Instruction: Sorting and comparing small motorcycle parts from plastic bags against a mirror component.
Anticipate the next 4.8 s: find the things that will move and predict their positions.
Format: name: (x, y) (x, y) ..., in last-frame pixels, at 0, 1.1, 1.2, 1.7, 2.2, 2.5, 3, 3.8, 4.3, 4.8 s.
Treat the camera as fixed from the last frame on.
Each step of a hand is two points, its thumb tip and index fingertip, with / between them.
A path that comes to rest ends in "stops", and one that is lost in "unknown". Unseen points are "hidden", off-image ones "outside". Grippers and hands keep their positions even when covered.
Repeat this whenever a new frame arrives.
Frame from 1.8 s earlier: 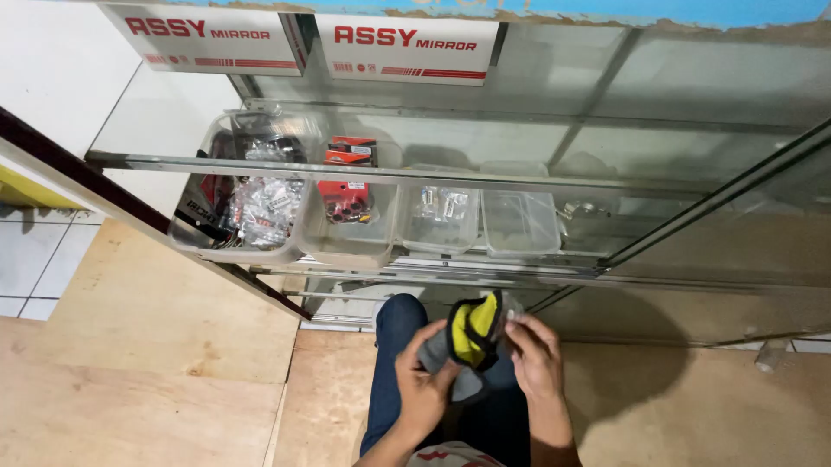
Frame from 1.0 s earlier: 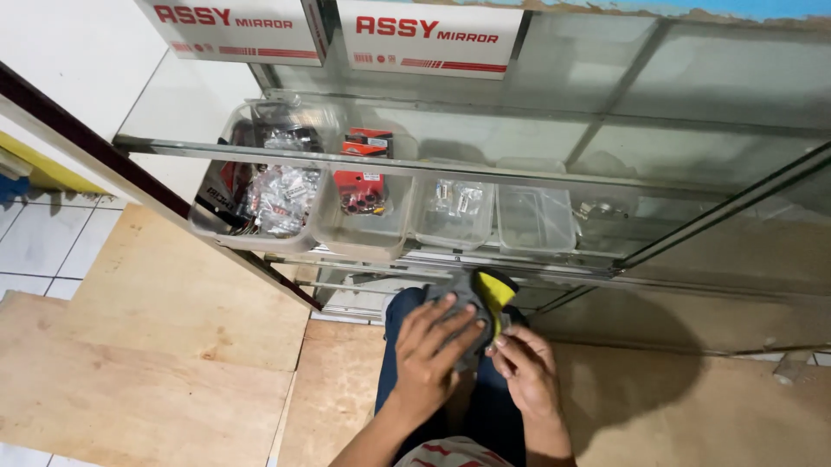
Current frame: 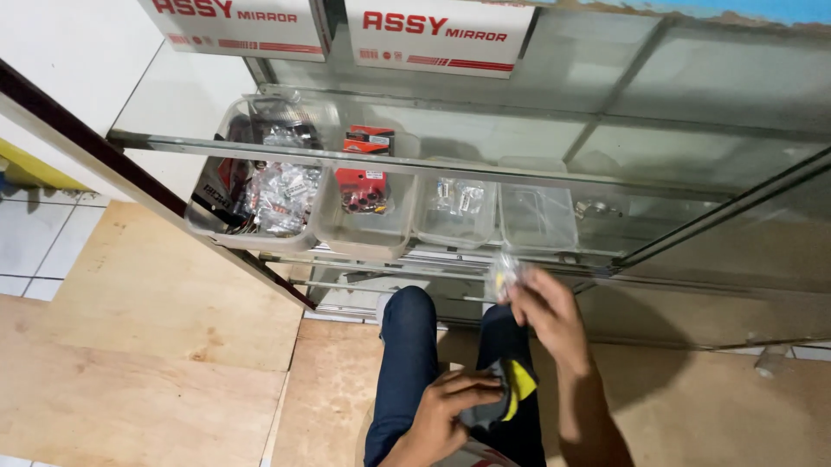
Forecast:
gray and yellow cloth: (501, 392) (411, 383) (404, 383) (381, 387) (425, 358) (497, 335) (514, 334) (466, 288) (463, 294) (484, 304)
small clear bag of metal parts: hidden hidden hidden (261, 197) (473, 314) (495, 317) (510, 321) (501, 342) stops
left hand: (461, 420)/(495, 398) (394, 409)/(402, 384) (390, 412)/(395, 385) (369, 418)/(371, 387) (413, 392)/(416, 363) (481, 371)/(494, 358) (505, 372)/(517, 365) (470, 342)/(474, 336) (469, 350)/(473, 344) (482, 354)/(490, 348)
right hand: (514, 289)/(506, 283) (339, 215)/(337, 205) (303, 212)/(293, 201) (274, 209)/(279, 204) (484, 315)/(472, 305) (507, 349)/(501, 329) (523, 347)/(521, 330) (511, 351)/(504, 349) stops

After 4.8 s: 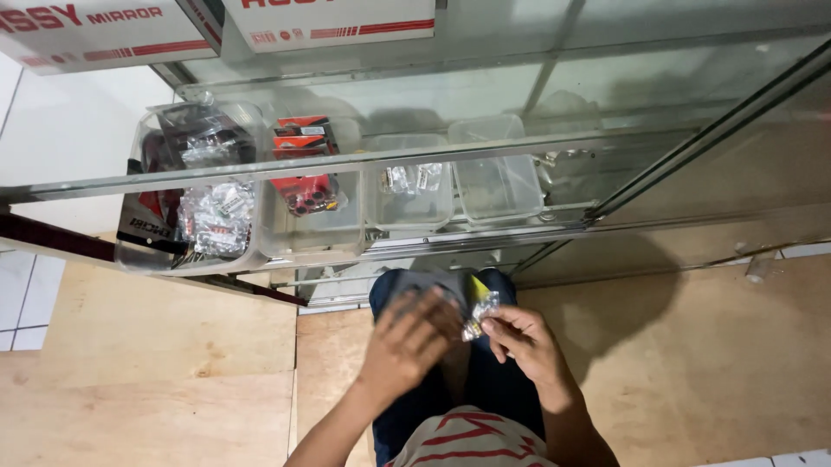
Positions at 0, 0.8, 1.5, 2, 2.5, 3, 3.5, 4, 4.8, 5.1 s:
gray and yellow cloth: (441, 291) (449, 308) (469, 327) (479, 334) (466, 317) (442, 286) (420, 277) (435, 280) (442, 282) (485, 308)
small clear bag of metal parts: (480, 315) (479, 305) (478, 296) (477, 298) (479, 303) (482, 310) (482, 309) (480, 309) (485, 307) (487, 308)
left hand: (447, 343)/(454, 336) (452, 349)/(456, 341) (476, 373)/(487, 364) (483, 385)/(498, 376) (469, 362)/(482, 349) (444, 338)/(453, 315) (425, 322)/(438, 299) (442, 332)/(453, 310) (445, 334)/(456, 311) (480, 359)/(499, 345)
right hand: (489, 325)/(479, 318) (492, 321)/(495, 325) (495, 324)/(491, 308) (504, 326)/(495, 311) (490, 331)/(485, 327) (487, 317)/(480, 316) (493, 319)/(484, 317) (491, 321)/(484, 321) (494, 317)/(486, 311) (503, 326)/(505, 323)

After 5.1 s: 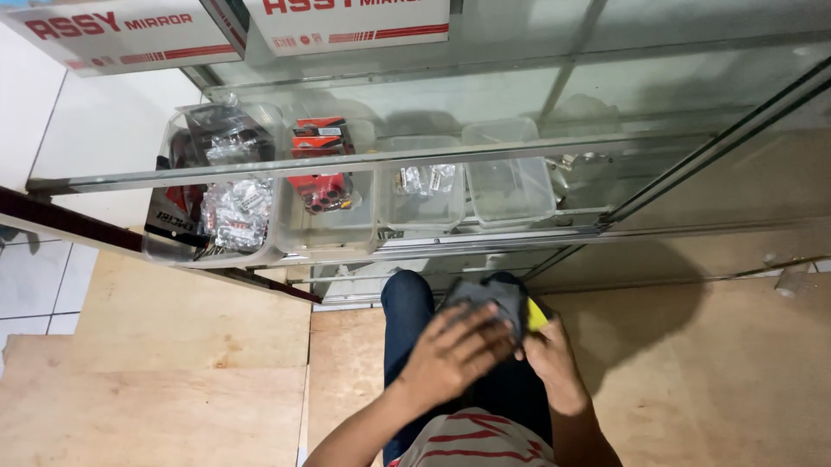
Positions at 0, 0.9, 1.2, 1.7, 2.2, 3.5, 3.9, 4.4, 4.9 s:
gray and yellow cloth: (496, 307) (490, 312) (471, 283) (488, 305) (496, 322) (495, 320) (478, 294) (454, 317) (447, 317)
small clear bag of metal parts: (499, 310) (505, 311) (507, 312) hidden hidden hidden (510, 309) (524, 299) (517, 299)
left hand: (490, 358)/(509, 344) (489, 356)/(498, 339) (475, 334)/(490, 317) (489, 353)/(505, 341) (497, 371)/(513, 360) (496, 365)/(513, 355) (442, 333)/(464, 295) (444, 339)/(438, 302) (437, 350)/(435, 312)
right hand: (515, 329)/(517, 327) (517, 328)/(519, 318) (513, 321)/(505, 316) (526, 322)/(532, 315) (519, 326)/(515, 312) (522, 323)/(518, 313) (516, 319)/(511, 304) (526, 307)/(518, 292) (515, 298)/(516, 287)

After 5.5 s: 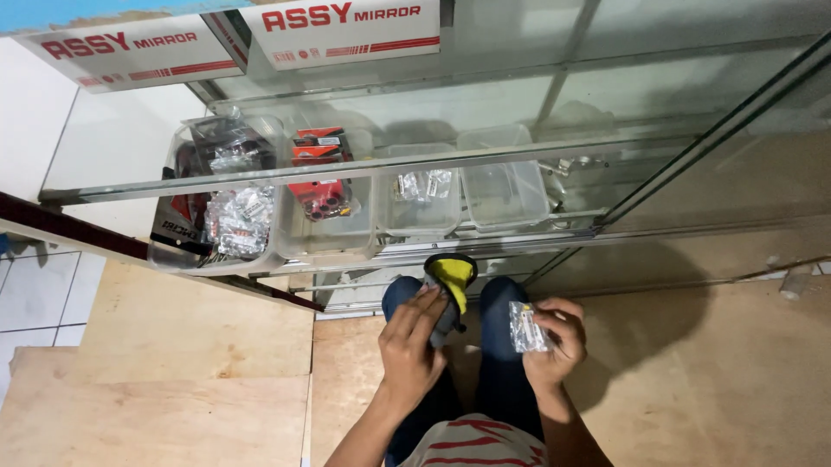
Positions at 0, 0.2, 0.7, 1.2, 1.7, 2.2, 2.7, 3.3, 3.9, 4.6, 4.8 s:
gray and yellow cloth: (447, 292) (491, 334) (502, 361) (535, 379) (498, 330) (454, 318) (534, 372) (558, 402) (538, 376) (540, 359) (549, 384)
small clear bag of metal parts: (527, 327) (527, 337) (521, 312) (517, 316) (514, 327) (511, 337) (532, 306) (536, 310) (520, 316) (526, 317) (540, 312)
left hand: (437, 343)/(445, 300) (472, 391)/(480, 347) (477, 419)/(489, 384) (523, 433)/(534, 400) (500, 387)/(505, 353) (461, 369)/(458, 332) (512, 438)/(527, 398) (534, 441)/(548, 419) (519, 424)/(534, 394) (532, 431)/(545, 395) (519, 437)/(534, 412)
right hand: (527, 315)/(538, 314) (521, 321)/(532, 317) (521, 318)/(532, 308) (520, 329)/(531, 305) (513, 325)/(525, 308) (513, 330)/(522, 322) (530, 312)/(542, 292) (547, 320)/(549, 297) (525, 325)/(533, 305) (526, 322)/(540, 309) (543, 308)/(551, 296)

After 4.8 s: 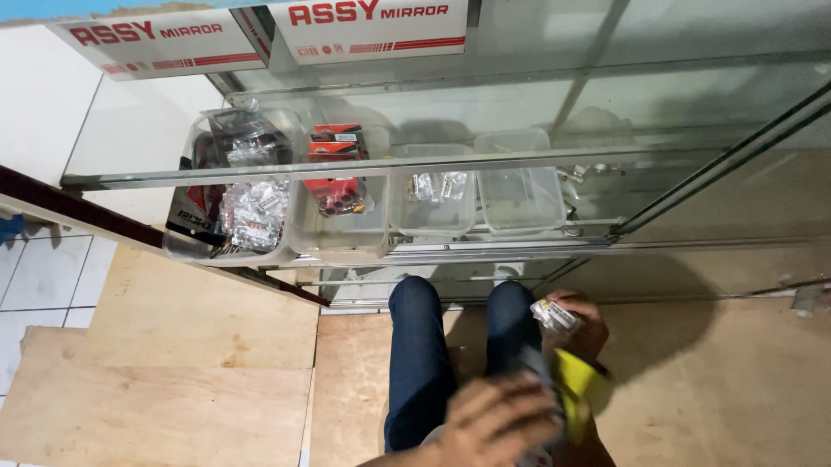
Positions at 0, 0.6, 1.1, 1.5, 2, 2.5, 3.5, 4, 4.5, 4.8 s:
gray and yellow cloth: (562, 392) (577, 407) (548, 364) (472, 305) (512, 343) (542, 394) (511, 321) (515, 331) (513, 335) (453, 282)
small clear bag of metal parts: (553, 318) (551, 321) (538, 318) (542, 335) (592, 321) (573, 309) hidden hidden (506, 298) (510, 334)
left hand: (529, 444)/(546, 420) (545, 453)/(568, 431) (538, 425)/(561, 392) (471, 343)/(468, 310) (487, 371)/(500, 342) (523, 415)/(541, 389) (478, 363)/(505, 341) (506, 375)/(526, 359) (505, 381)/(521, 377) (432, 323)/(447, 298)
right hand: (556, 315)/(565, 303) (554, 330)/(558, 308) (546, 331)/(549, 306) (531, 342)/(531, 330) (580, 326)/(585, 312) (564, 313)/(563, 316) (522, 330)/(518, 313) (530, 336)/(531, 312) (528, 329)/(532, 305) (522, 340)/(517, 341)

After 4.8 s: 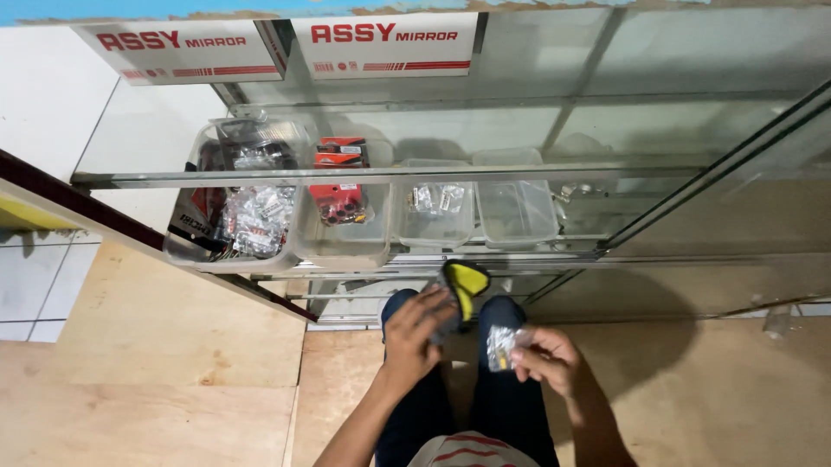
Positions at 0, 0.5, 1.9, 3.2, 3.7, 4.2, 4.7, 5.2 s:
gray and yellow cloth: (456, 293) (451, 371) (450, 374) (409, 362) (464, 290) (486, 330) (520, 356) (478, 308)
small clear bag of metal parts: (506, 348) (458, 202) (401, 202) hidden hidden hidden hidden hidden
small clear bag of metal parts: hidden hidden hidden (438, 260) (493, 292) (503, 263) (496, 274) hidden
left hand: (434, 333)/(451, 308) (436, 375)/(441, 349) (438, 374)/(443, 351) (397, 376)/(390, 345) (465, 340)/(469, 304) (487, 387)/(499, 353) (508, 403)/(529, 380) (482, 349)/(497, 322)
right hand: (518, 354)/(513, 354) (464, 210)/(459, 200) (410, 214)/(403, 205) (446, 259)/(443, 238) (496, 298)/(491, 283) (521, 269)/(515, 262) (517, 276)/(508, 270) (502, 314)/(492, 304)

